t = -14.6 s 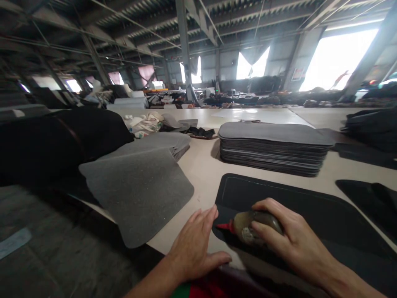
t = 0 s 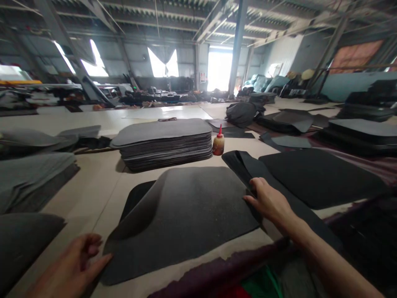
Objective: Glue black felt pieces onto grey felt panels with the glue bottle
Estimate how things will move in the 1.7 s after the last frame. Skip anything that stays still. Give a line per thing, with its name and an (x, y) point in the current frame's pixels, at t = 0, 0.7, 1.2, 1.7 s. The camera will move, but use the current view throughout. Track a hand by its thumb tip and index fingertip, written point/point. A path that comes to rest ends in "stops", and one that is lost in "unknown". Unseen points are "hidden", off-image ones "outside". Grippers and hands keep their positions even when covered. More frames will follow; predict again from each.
left hand: (107, 245)/(96, 246) (126, 258)/(141, 236) (115, 268)/(138, 231) (133, 210)/(138, 205)
right hand: (246, 196)/(248, 188) (235, 195)/(220, 190) unknown

